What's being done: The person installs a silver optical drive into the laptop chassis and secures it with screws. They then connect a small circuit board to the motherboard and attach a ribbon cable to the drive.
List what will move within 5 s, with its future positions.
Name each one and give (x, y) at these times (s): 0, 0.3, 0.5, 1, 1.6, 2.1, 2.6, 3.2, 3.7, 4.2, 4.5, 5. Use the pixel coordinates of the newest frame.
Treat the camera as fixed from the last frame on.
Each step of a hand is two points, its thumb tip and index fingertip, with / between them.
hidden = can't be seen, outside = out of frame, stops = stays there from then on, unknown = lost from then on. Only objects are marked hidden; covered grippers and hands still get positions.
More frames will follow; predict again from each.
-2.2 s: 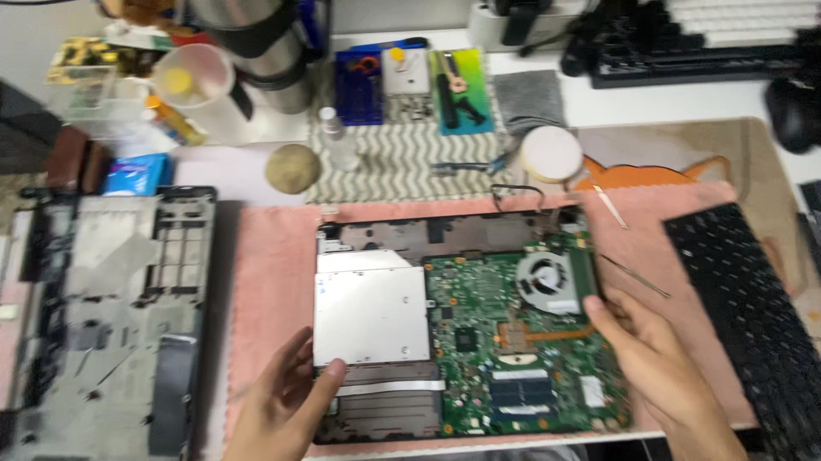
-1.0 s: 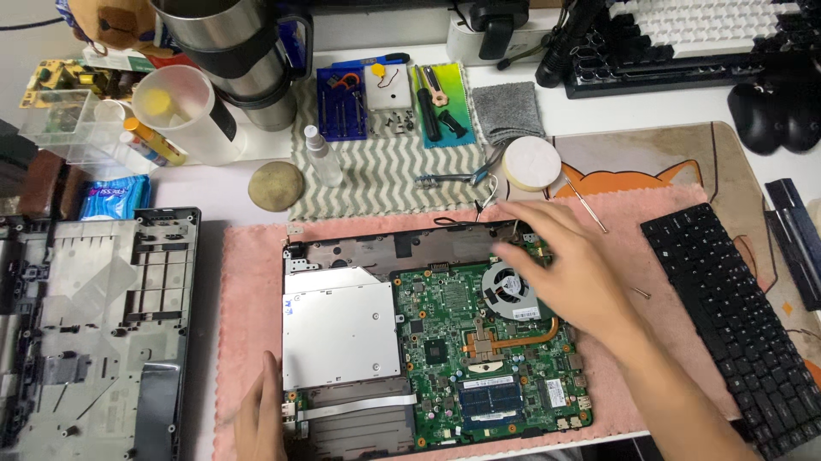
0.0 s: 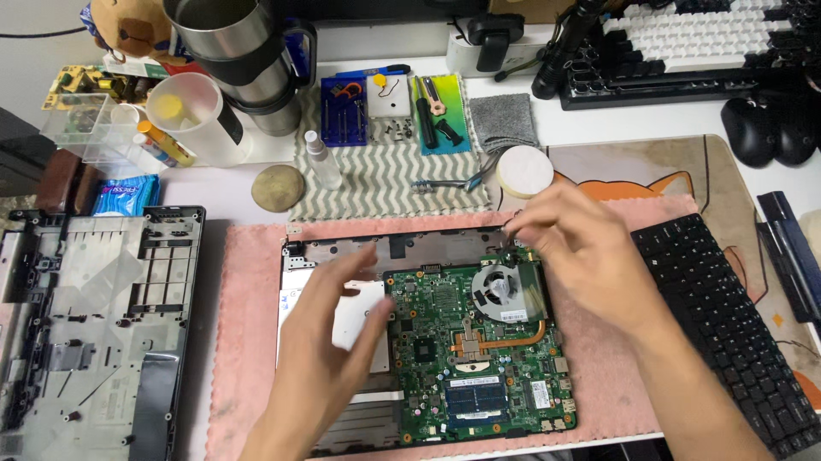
thin black cable: (508, 243) (445, 233) (485, 242) (512, 230) (516, 239) (507, 240) (512, 234) (501, 229) (486, 225) (482, 231) (481, 240) (489, 240)
left hand: (386, 310)/(376, 258) (418, 267)/(429, 241) (455, 272)/(454, 240) (479, 261)/(484, 253) (560, 309)/(546, 293) (490, 246)/(501, 231) (476, 241)/(494, 235) (468, 239)/(515, 220) (490, 249)/(491, 235) (471, 246)/(480, 234) (482, 263)/(491, 247) (476, 266)/(492, 252)
right hand: (523, 245)/(508, 236) (483, 328)/(461, 318) (507, 321)/(502, 313) (525, 232)/(526, 215) (514, 250)/(510, 235) (517, 265)/(512, 258) (521, 245)/(525, 236) (513, 238)/(518, 233) (498, 238)/(503, 232) (495, 248)/(496, 244) (496, 263)/(494, 250) (510, 267)/(501, 256)

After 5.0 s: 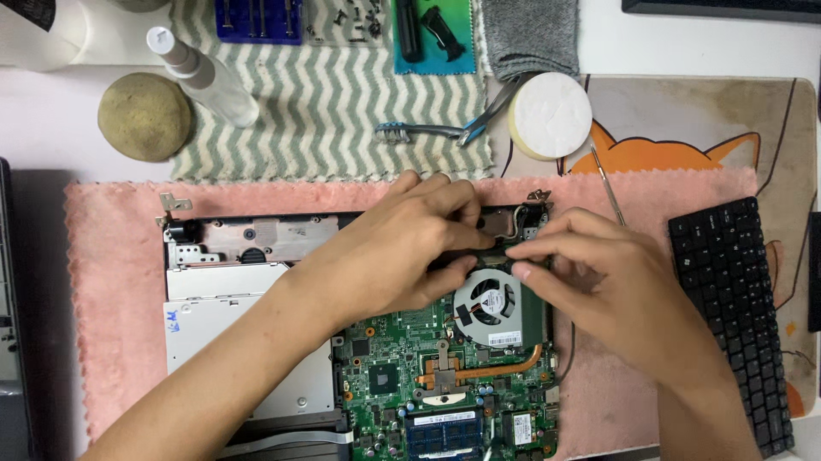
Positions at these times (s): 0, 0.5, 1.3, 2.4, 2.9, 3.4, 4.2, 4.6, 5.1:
thin black cable: (500, 252) (505, 244) (499, 247) (496, 232) (494, 238) (485, 248) stops
left hand: (471, 274)/(496, 252) (468, 272)/(496, 243) (487, 260)/(492, 253) (490, 240)/(482, 234) (437, 237)/(440, 232) (481, 266)/(481, 252) (477, 259)/(478, 254) (470, 259)/(476, 261) (469, 259)/(481, 261)
right hand: (520, 278)/(507, 256) (522, 262)/(509, 258) (533, 251)/(498, 244) (504, 261)/(501, 248) (503, 256)/(492, 239) (497, 263)/(504, 262) (505, 250)/(494, 251) (497, 252)/(495, 247) (497, 248)/(492, 249)

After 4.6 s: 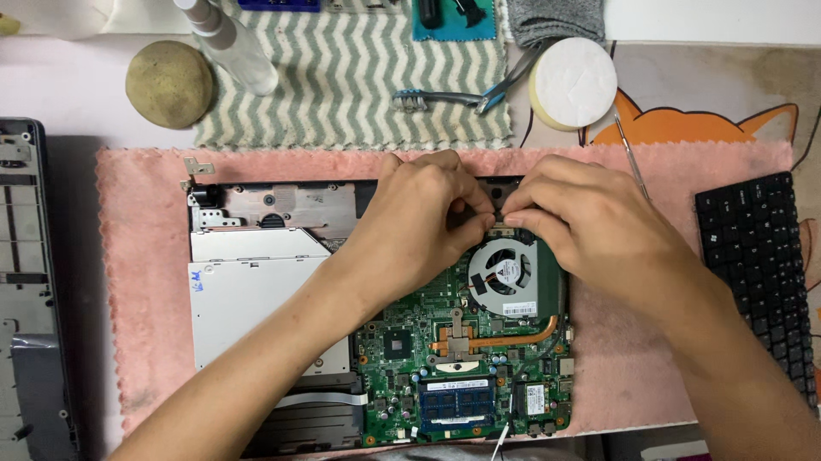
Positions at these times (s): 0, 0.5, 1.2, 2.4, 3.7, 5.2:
right hand: (511, 221)/(509, 217) (511, 218)/(506, 220) (501, 229)/(509, 229) (528, 234)/(516, 226) stops

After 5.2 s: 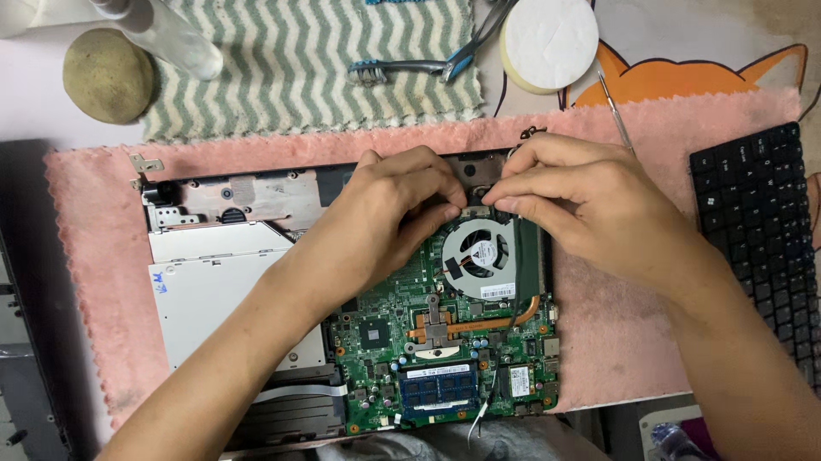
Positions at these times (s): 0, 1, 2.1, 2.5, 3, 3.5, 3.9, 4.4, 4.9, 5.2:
thin black cable: (480, 196) (477, 197) (477, 196) (478, 196) (494, 189) (492, 190) (498, 188) (493, 191) (488, 187) (481, 191)
small metal screwdriver with dark tip: hidden hidden hidden hidden hidden (639, 234) (632, 227) (546, 209) (511, 187) (488, 181)
left hand: (461, 213)/(461, 216) (461, 219)/(459, 221) (458, 218)/(472, 209) (459, 222)/(467, 211) (455, 219)/(460, 217) (453, 222)/(461, 213) (451, 226)/(481, 205) (452, 221)/(457, 215) (455, 217)/(467, 204) (453, 217)/(468, 208)
right hand: (504, 208)/(486, 202) (506, 209)/(488, 207) (514, 226)/(479, 211) (495, 205)/(475, 203) (521, 176)/(514, 155) (586, 135)/(579, 123) (641, 247)/(643, 243) (555, 228)/(557, 211) (529, 209)/(520, 189) (506, 203)/(499, 192)

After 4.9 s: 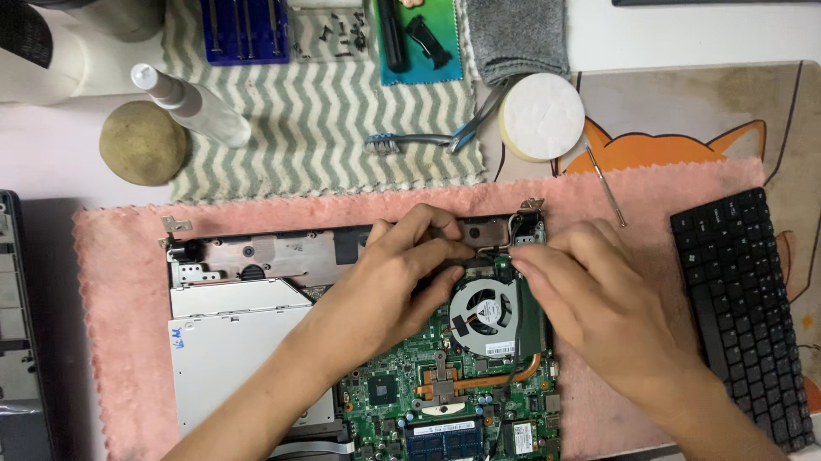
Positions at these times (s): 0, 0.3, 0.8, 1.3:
small metal screwdriver with dark tip: (513, 256) (492, 252) (532, 233) (527, 247)
left hand: (460, 278)/(470, 266) (458, 277)/(471, 268) (452, 279)/(484, 253) (441, 283)/(468, 266)
right hand: (528, 272)/(520, 254) (507, 267)/(501, 256) (552, 248)/(542, 232) (547, 266)/(541, 253)

